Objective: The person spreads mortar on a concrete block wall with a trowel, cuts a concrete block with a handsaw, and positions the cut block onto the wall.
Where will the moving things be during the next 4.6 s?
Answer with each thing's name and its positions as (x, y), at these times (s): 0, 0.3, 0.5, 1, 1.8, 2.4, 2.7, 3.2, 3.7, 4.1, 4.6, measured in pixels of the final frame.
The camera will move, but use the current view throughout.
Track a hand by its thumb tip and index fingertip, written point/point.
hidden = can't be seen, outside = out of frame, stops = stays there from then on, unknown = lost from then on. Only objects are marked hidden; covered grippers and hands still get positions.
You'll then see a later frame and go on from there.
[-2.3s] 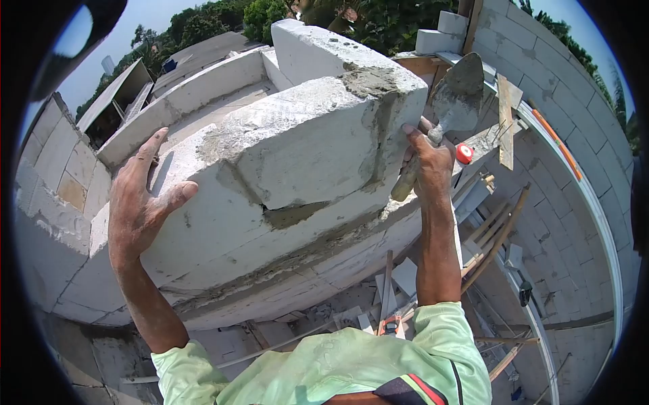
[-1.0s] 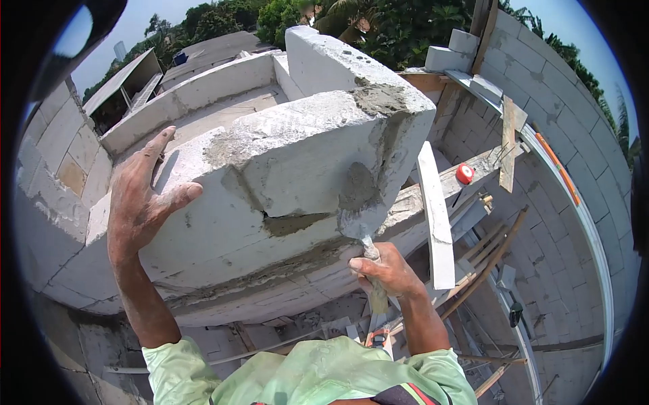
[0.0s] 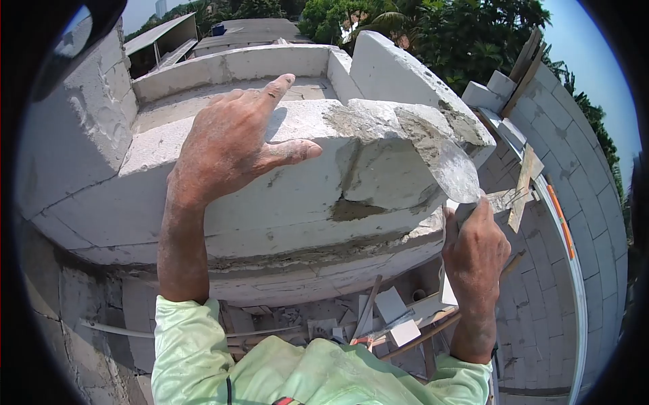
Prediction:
metal trowel with wooden handle: (453, 174) (450, 141) (440, 138) (419, 142) (399, 151) (371, 287) (365, 292) (344, 248) (336, 245) (369, 335) outside
left hand: (316, 158)/(279, 80) (318, 161)/(281, 81) (319, 162)/(285, 79) (316, 163)/(279, 77) (309, 180)/(278, 90) (311, 171)/(292, 89) (325, 162)/(303, 78) (379, 162)/(368, 87) (379, 162)/(368, 89) (370, 199)/(368, 133) (317, 278)/(324, 246)
right hand: (448, 221)/(471, 200) (469, 184)/(475, 176) (464, 186)/(472, 175) (443, 192)/(451, 183) (409, 210)/(429, 200) (349, 300)/(347, 305) (339, 304)/(343, 319) (322, 272)/(324, 276) (316, 271)/(317, 272) (348, 347)/(358, 348) outside

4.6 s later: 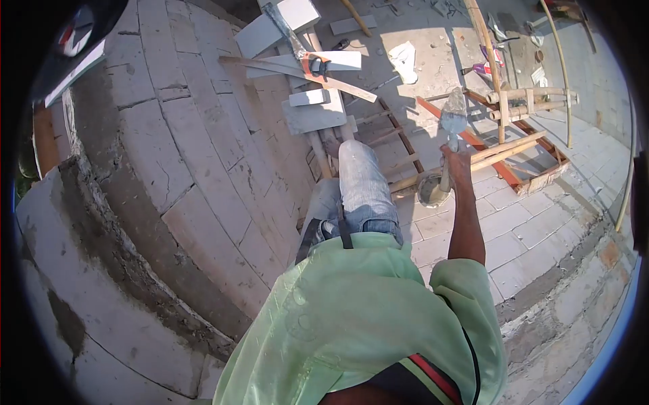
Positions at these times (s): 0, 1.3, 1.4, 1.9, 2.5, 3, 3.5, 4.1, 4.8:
metal trowel with wooden handle: (453, 124) (452, 231) (452, 234) (444, 221) (434, 198) (431, 197) (428, 197) (445, 206) (265, 296)
left hand: (136, 290)/(115, 278) (165, 275)/(135, 264) (167, 274)/(134, 262) (281, 198)/(266, 179) (276, 199)/(262, 189) (274, 194)/(262, 184) (266, 191)/(254, 181) (243, 214)/(229, 209) outside
right hand: (442, 149)/(446, 142) (445, 247)/(451, 246) (446, 248)/(452, 246) (444, 227)/(448, 225) (440, 201)/(441, 201) (438, 203)/(438, 199) (431, 206)/(432, 204) (440, 218)/(442, 215) (304, 311)/(299, 293)

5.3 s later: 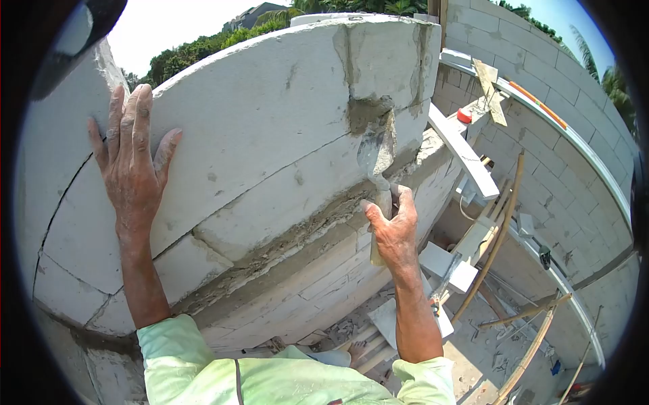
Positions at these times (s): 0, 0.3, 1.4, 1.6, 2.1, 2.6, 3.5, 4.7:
metal trowel with wooden handle: (376, 162) (348, 130) (319, 139) (337, 161) (334, 148) (350, 141) (318, 152) (340, 114)
right hand: (364, 206)/(381, 191) (342, 176)/(360, 163) (311, 191)/(336, 176) (325, 210)/(344, 193) (331, 188)/(347, 178) (335, 175)/(352, 162) (323, 193)/(338, 184) (352, 174)/(359, 157)

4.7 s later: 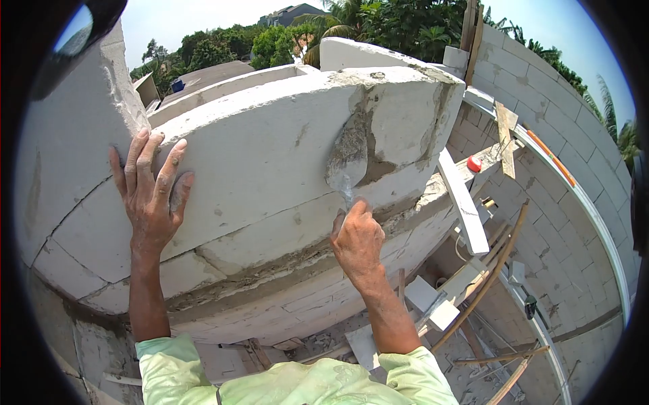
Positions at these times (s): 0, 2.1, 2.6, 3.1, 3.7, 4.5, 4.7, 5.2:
metal trowel with wooden handle: (346, 168) hidden hidden outside outside (399, 403) (396, 404) (401, 396)

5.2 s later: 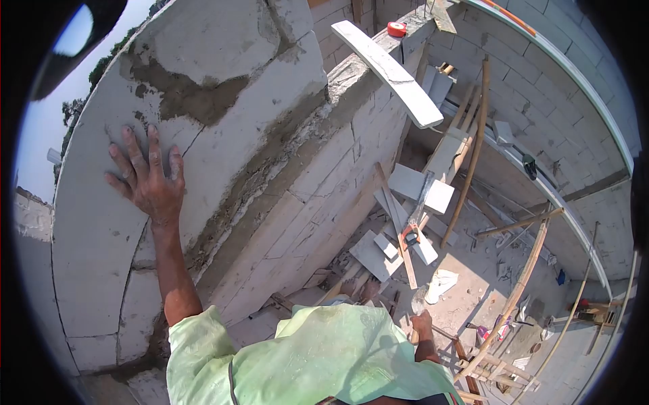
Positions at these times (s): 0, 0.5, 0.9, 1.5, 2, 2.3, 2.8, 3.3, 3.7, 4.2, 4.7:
metal trowel with wooden handle: (419, 304) (417, 302) (412, 299) (412, 289) (414, 292) (413, 291) (416, 299) (417, 300) (414, 300) (413, 304) (413, 293)
right hand: (410, 318)/(418, 313) (412, 314)/(418, 312) (406, 313)/(412, 308) (405, 304)/(413, 304) (406, 307)/(414, 305) (406, 308)/(414, 306) (411, 314)/(418, 311) (411, 312)/(418, 309) (409, 313)/(417, 308) (409, 315)/(414, 311) (406, 307)/(413, 304)

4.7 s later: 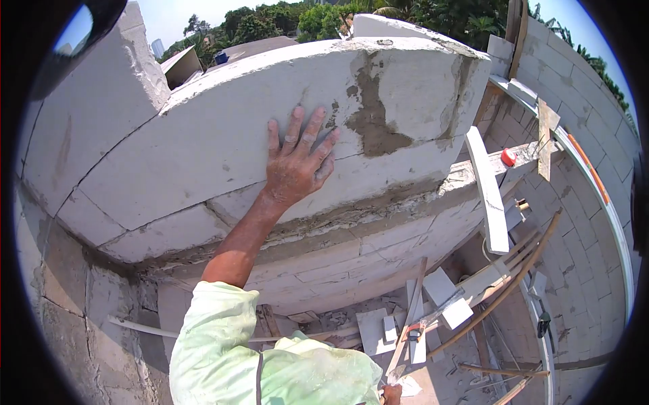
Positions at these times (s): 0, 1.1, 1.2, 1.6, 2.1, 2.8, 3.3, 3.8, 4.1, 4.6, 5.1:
metal trowel with wooden handle: (394, 377) (393, 384) (394, 383) (383, 385) (392, 384) (382, 389) (381, 390) (396, 379) (403, 359) (395, 368) (392, 374)
left hand: (329, 155)/(338, 133) (333, 160)/(344, 141) (334, 163)/(346, 145) (341, 163)/(348, 144) (350, 166)/(359, 144) (347, 173)/(351, 148) (351, 173)/(356, 150) (337, 158)/(345, 138) (337, 158)/(343, 137) (335, 161)/(336, 140) (336, 160)/(341, 142)
right hand: (381, 385)/(387, 386) (384, 392)/(391, 393) (382, 392)/(389, 393) (372, 394)/(378, 394) (381, 392)/(385, 394) (368, 398)/(372, 398) (369, 398)/(369, 399) (385, 387)/(390, 388) (391, 369)/(399, 368) (382, 375)/(387, 379) (380, 379)/(385, 383)

